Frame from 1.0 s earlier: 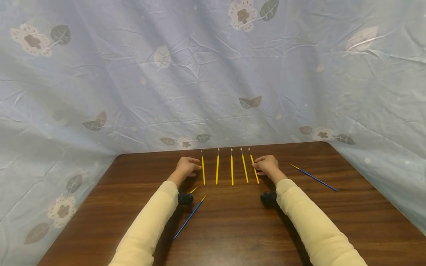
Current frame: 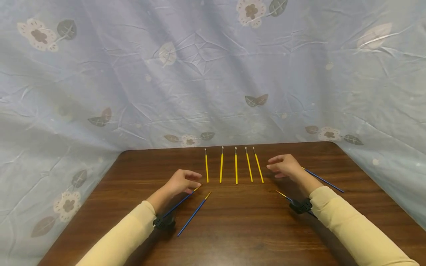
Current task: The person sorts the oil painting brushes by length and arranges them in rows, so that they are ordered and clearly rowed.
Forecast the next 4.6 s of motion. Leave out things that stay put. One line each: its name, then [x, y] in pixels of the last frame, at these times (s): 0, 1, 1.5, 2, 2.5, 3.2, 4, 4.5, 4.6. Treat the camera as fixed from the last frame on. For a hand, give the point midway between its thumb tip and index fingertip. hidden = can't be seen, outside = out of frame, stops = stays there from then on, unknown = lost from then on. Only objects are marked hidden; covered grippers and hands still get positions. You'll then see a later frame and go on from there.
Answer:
blue paintbrush with gold tip: [195, 213] [195, 213] [195, 213] [195, 212] [196, 212] [194, 212] [203, 211] [213, 213] [213, 214]
blue paintbrush with gold tip: [300, 206] [300, 206] [300, 206] [303, 207] [303, 207] [304, 206] [293, 205] [280, 211] [276, 212]
left hand: [201, 180] [198, 207] [199, 209] [200, 209] [199, 210] [198, 209] [206, 203] [215, 207] [215, 207]
right hand: [267, 164] [295, 191] [297, 199] [295, 204] [295, 205] [295, 203] [288, 202] [272, 206] [268, 206]

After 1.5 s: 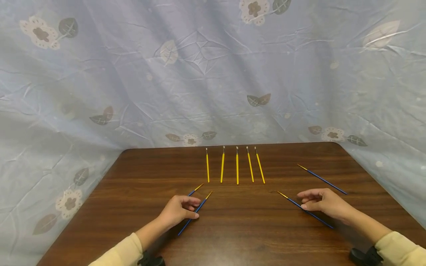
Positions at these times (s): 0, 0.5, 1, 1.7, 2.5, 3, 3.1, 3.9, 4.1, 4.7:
blue paintbrush with gold tip: [196, 212] [196, 212] [196, 212] [195, 212] [204, 211] [213, 214] [214, 214] [218, 217] stops
blue paintbrush with gold tip: [305, 209] [305, 209] [305, 209] [306, 207] [295, 207] [281, 212] [278, 214] [247, 217] [244, 218] [242, 219]
left hand: [199, 209] [200, 210] [199, 210] [199, 209] [207, 203] [215, 207] [216, 208] [220, 211] stops
right hand: [299, 200] [296, 205] [297, 206] [297, 205] [290, 203] [273, 207] [269, 208] [243, 211] [241, 210] [240, 213]

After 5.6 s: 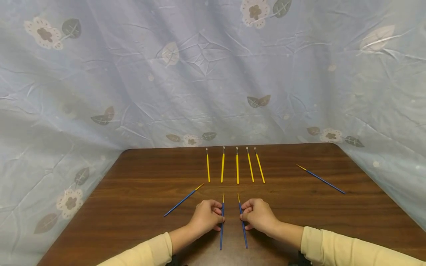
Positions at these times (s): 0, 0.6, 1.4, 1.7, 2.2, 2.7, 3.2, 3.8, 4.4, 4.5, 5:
left hand: [223, 214] [223, 214] [221, 211] [213, 205] [195, 194] [183, 191] [183, 191] [185, 194] stops
right hand: [240, 213] [240, 213] [242, 210] [248, 206] [266, 193] [294, 175] [312, 170] [315, 170] [313, 175] stops

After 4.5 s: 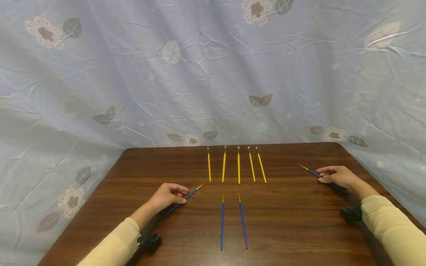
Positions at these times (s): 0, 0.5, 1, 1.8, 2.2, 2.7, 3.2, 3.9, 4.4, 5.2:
blue paintbrush with gold tip: [185, 199] [185, 199] [185, 199] [185, 199] [185, 199] [189, 200] [195, 206] [201, 210] [203, 213] [205, 215]
blue paintbrush with gold tip: [324, 179] [323, 179] [323, 179] [323, 177] [322, 174] [310, 178] [295, 190] [279, 207] [269, 214] [264, 216]
left hand: [187, 195] [187, 197] [187, 196] [187, 195] [188, 194] [191, 196] [197, 201] [202, 205] [205, 207] [206, 211]
right hand: [316, 176] [317, 177] [317, 176] [317, 174] [316, 172] [302, 173] [287, 187] [272, 201] [263, 210] [260, 213]

